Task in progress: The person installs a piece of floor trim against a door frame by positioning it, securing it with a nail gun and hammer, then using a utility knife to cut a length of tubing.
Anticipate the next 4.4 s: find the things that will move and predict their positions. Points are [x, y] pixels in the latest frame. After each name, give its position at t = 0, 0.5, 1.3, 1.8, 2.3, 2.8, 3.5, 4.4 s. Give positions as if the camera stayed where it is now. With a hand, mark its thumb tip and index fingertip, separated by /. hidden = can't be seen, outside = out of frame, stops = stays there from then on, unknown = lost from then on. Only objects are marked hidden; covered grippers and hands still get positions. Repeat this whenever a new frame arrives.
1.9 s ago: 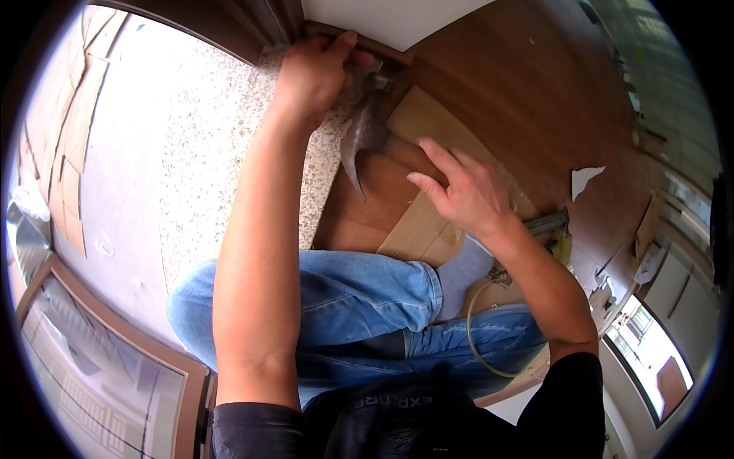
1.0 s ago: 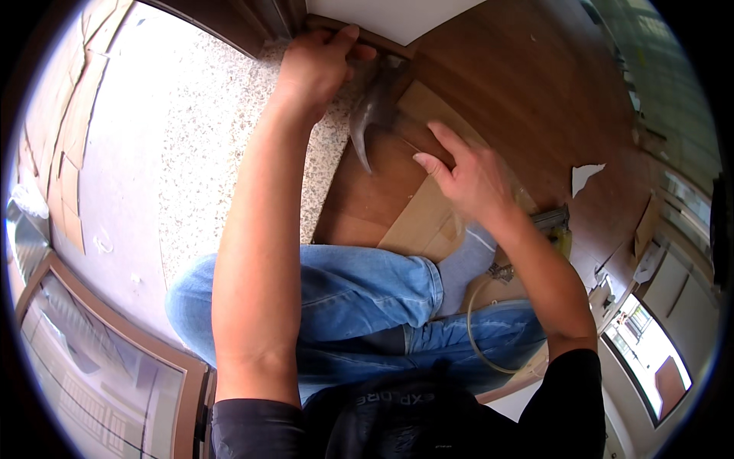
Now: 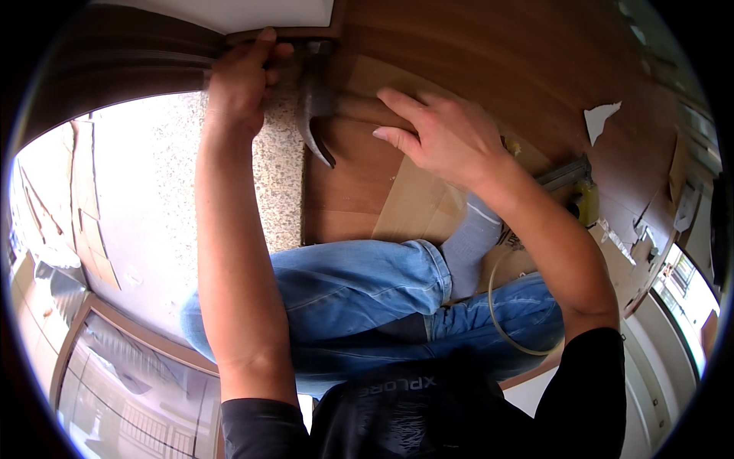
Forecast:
claw hammer with wooden handle: [373, 111] [371, 121] [373, 112] [393, 126] [453, 118] [467, 120] stops
left hand: [271, 33]/[279, 44] [274, 30]/[282, 40] [270, 31]/[277, 41] [273, 31]/[283, 40] [262, 36]/[270, 49] [255, 41]/[263, 53] [321, 84]/[315, 55] [326, 78]/[318, 40]
right hand: [383, 133]/[388, 97] [384, 144]/[389, 105] [386, 139]/[389, 100] [408, 151]/[409, 108] [441, 116]/[451, 76] [329, 75]/[350, 39] [353, 67]/[362, 34] [351, 64]/[351, 36]

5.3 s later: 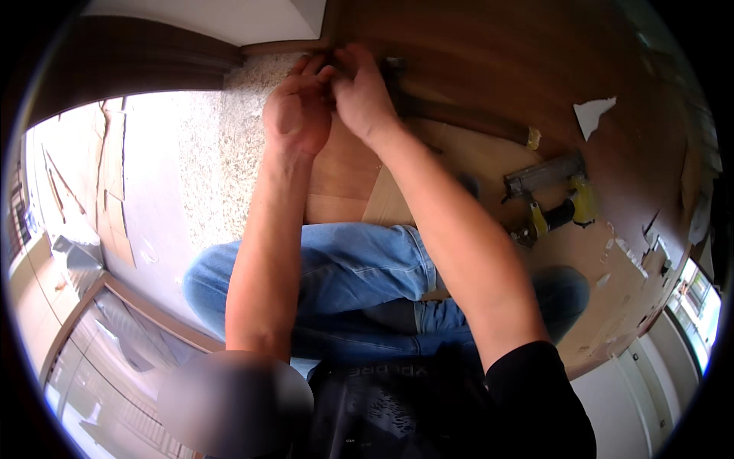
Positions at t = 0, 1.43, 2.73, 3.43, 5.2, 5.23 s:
yellow and grey pneumatic nail gun: [557, 201] [557, 201] [415, 96] [386, 91] [520, 166] [533, 174]
left hand: [310, 76]/[312, 52] [295, 54]/[314, 23] [310, 43]/[317, 28] [307, 41]/[324, 25] [303, 43]/[312, 26] [300, 43]/[309, 27]
right hand: [338, 79]/[344, 49] [566, 178]/[575, 162] [430, 105]/[420, 95] [387, 104]/[383, 90] [531, 150]/[502, 141] [544, 161]/[518, 150]

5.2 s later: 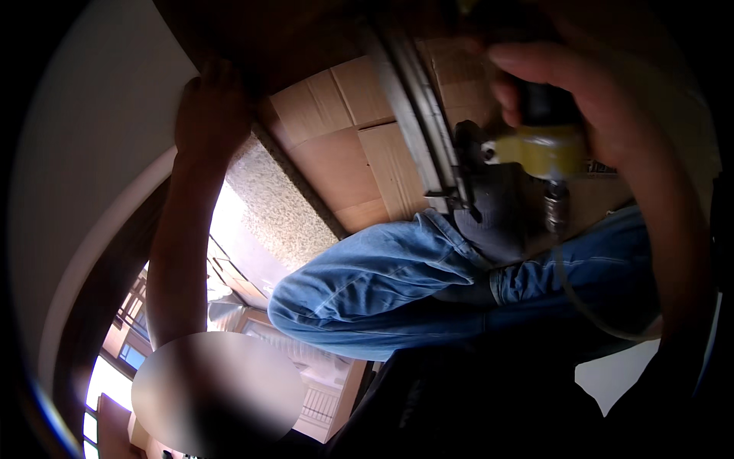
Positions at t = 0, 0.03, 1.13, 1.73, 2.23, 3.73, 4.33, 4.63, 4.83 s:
yellow and grey pneumatic nail gun: [505, 86] [534, 89] [528, 101] [515, 58] [467, 68] stops
left hand: [237, 96]/[232, 78] [235, 99]/[230, 81] [291, 163]/[298, 153] [277, 155]/[288, 150] [280, 154]/[293, 147] [265, 145]/[272, 132] [255, 151]/[253, 137] [249, 148]/[246, 135] [261, 147]/[249, 128]
right hand: [499, 52]/[464, 56] [535, 58]/[499, 56] [557, 154]/[550, 73] [553, 110]/[521, 49] [274, 97]/[291, 60] [273, 86]/[279, 64] [567, 24]/outside [549, 47]/[557, 12] [550, 52]/[557, 16]

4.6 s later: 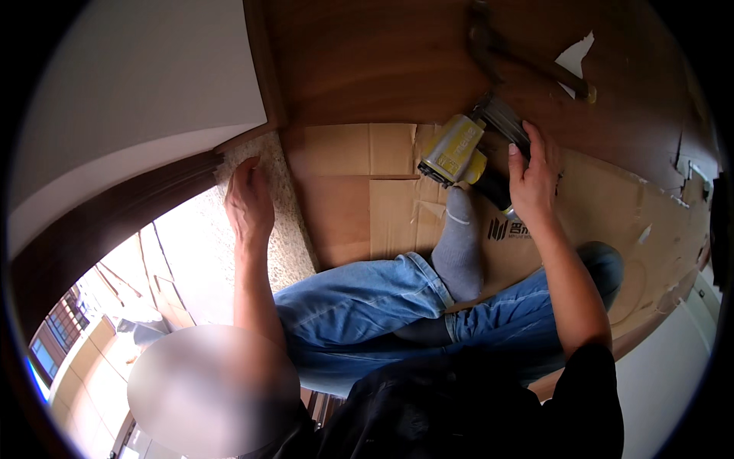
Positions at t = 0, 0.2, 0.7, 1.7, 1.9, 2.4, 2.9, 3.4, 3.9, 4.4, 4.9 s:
left hand: [256, 169]/[255, 157] [269, 172]/[264, 151] [285, 158]/[272, 118] [297, 154]/[283, 117] [289, 154]/[275, 120] [261, 160]/[238, 134] [268, 153]/[257, 141] [266, 156]/[254, 142] [357, 202]/[361, 198] [353, 206]/[357, 197] [268, 151]/[262, 153]
right hand: [517, 146]/[529, 123] [516, 149]/[528, 125] [515, 150]/[527, 124] [301, 113]/[301, 79] [314, 118]/[313, 89] [348, 141]/[348, 124] [289, 117]/[317, 104] [290, 115]/[312, 102] [463, 182]/[450, 154] [606, 256]/[615, 243] [607, 254]/[611, 244]

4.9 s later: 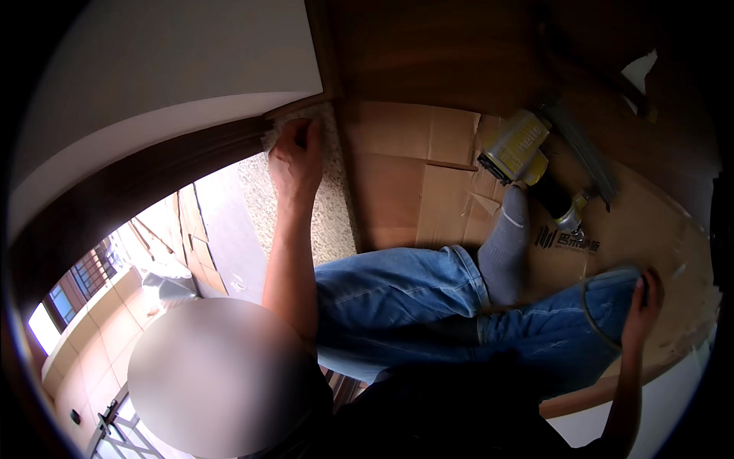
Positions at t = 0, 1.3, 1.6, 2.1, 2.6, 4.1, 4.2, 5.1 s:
left hand: [318, 122]/[312, 124] [316, 111]/[306, 119] [327, 108]/[321, 114] [339, 96]/[332, 105] [341, 90]/[332, 97] [327, 102]/[319, 114] [335, 100]/[324, 115] [326, 101]/[319, 116]
right hand: [643, 282]/[648, 272] [640, 275]/[646, 268] [645, 270]/[649, 263] [656, 252]/[660, 247] [659, 250]/[660, 244] [647, 267]/[650, 262] stops

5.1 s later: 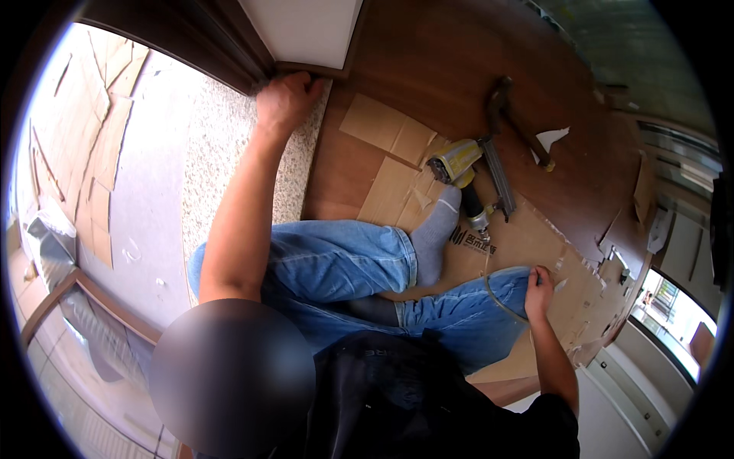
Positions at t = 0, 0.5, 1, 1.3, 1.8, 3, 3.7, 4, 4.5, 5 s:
left hand: [322, 80]/[304, 91] [321, 82]/[304, 90] [322, 81]/[311, 86] [318, 86]/[322, 73] [324, 97]/[326, 90] [407, 213]/[412, 209] [302, 92]/[311, 74] [291, 104]/[295, 91] [281, 98]/[285, 91] [282, 104]/[280, 95]

